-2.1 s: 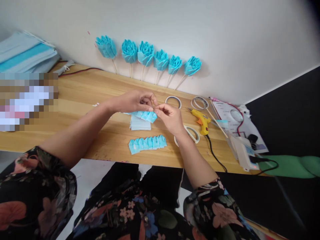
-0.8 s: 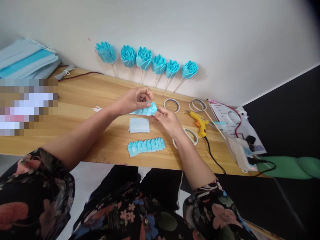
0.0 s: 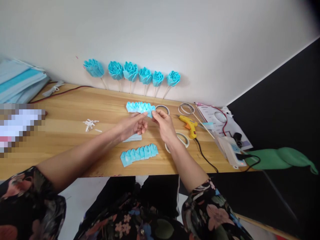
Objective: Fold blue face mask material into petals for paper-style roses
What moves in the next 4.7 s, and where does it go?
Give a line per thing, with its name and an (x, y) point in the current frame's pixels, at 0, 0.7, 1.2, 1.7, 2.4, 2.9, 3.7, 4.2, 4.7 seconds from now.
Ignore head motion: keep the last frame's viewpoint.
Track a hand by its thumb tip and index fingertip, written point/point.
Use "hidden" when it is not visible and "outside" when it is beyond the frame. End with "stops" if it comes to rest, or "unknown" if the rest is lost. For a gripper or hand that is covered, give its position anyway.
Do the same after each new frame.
strip of folded blue petals: (141, 108) (148, 107) (141, 108) (130, 113) (127, 114) (128, 114) (128, 114) (129, 115) (125, 112)
left hand: (151, 113)/(147, 121) (150, 113)/(151, 112) (127, 97)/(128, 97) (120, 101)/(123, 99) (109, 100)/(114, 101) (114, 103)/(119, 106) (121, 105)/(127, 107) (125, 110)/(131, 112) (131, 112)/(137, 115)
right hand: (151, 111)/(152, 114) (154, 110)/(154, 113) (157, 109)/(155, 112) (160, 107)/(158, 104) (157, 110)/(156, 104) (157, 110)/(154, 105) (155, 110)/(152, 107) stops

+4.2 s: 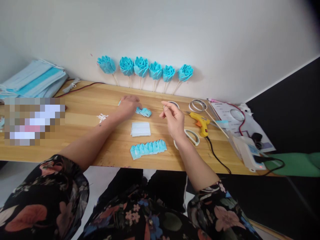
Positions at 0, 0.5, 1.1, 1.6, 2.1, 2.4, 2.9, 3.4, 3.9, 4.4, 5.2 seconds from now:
left hand: (135, 106)/(141, 109) (140, 108)/(146, 111) (146, 109)/(146, 109) (146, 108)/(147, 110) (131, 127)/(132, 130) (100, 134)/(102, 136) (110, 121)/(111, 122) (110, 123)/(113, 115) (102, 128)/(110, 121) (102, 129)/(112, 115) (101, 126)/(105, 113)
right hand: (164, 107)/(161, 103) (164, 107)/(160, 103) (164, 106)/(161, 103) (161, 111)/(157, 106) (161, 114)/(154, 112) (161, 112)/(156, 108) (162, 122)/(153, 111) (171, 149)/(167, 140) (169, 147)/(167, 138) (173, 146)/(171, 138) (154, 123)/(155, 127)

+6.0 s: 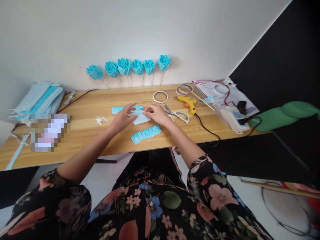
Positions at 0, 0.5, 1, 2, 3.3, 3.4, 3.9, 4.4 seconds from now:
blue and white mask piece: (141, 117) (140, 115) (141, 106) (147, 94) (128, 97) (130, 99) stops
left hand: (136, 115)/(135, 103) (135, 113)/(134, 105) (137, 101)/(139, 102) (134, 121)/(135, 123) (130, 99)/(132, 102) (132, 100)/(134, 104) (133, 100)/(137, 105) (135, 103)/(134, 106)
right hand: (143, 113)/(144, 113) (147, 110)/(146, 101) (144, 101)/(144, 92) (151, 88)/(152, 94) (141, 101)/(139, 96) (140, 102)/(139, 100) (141, 100)/(142, 101) (140, 99)/(141, 99)

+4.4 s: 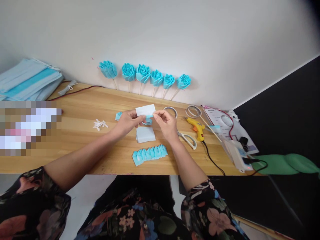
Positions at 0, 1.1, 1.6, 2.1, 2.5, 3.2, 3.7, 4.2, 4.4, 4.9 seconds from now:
left hand: (147, 117)/(145, 120) (145, 112)/(144, 118) (146, 115)/(143, 119) (146, 113)/(146, 118) (142, 108)/(143, 113) (144, 112)/(145, 115) (145, 112)/(146, 117) (145, 113)/(145, 117) (145, 112)/(145, 116) (145, 116)/(147, 114)
right hand: (154, 115)/(154, 114) (152, 117)/(152, 105) (153, 120)/(146, 115) (147, 122)/(144, 124) (152, 117)/(150, 111) (154, 117)/(152, 112) (146, 121)/(144, 122) (149, 118)/(149, 119) stops

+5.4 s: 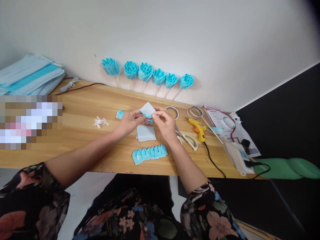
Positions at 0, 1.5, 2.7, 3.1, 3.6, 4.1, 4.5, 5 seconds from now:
blue and white mask piece: (147, 111) (151, 115) (147, 121) (149, 120) (149, 122) (146, 122) (146, 123) (148, 121)
left hand: (149, 118)/(151, 116) (150, 114)/(147, 119) (148, 115)/(146, 120) (149, 117)/(146, 120) (149, 119)/(147, 123) (148, 115)/(146, 119) stops

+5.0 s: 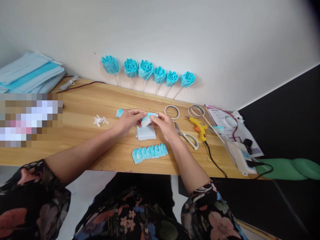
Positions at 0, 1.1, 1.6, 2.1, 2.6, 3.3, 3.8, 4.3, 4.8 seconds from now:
blue and white mask piece: (148, 119) (147, 111) (150, 106) (151, 108) (150, 110) (152, 112) (151, 112) (150, 112) (151, 115)
left hand: (149, 114)/(146, 117) (145, 109)/(144, 111) (146, 111)/(147, 114) (148, 114)/(148, 117) (148, 115)/(146, 120) (149, 117)/(148, 122) (149, 117)/(147, 122) stops
right hand: (150, 115)/(151, 119) (141, 118)/(145, 116) (153, 113)/(153, 113) (153, 113)/(154, 114) (153, 114)/(153, 114) (152, 111)/(153, 115) (152, 112)/(153, 115) (153, 111)/(154, 110) (151, 113)/(151, 109)

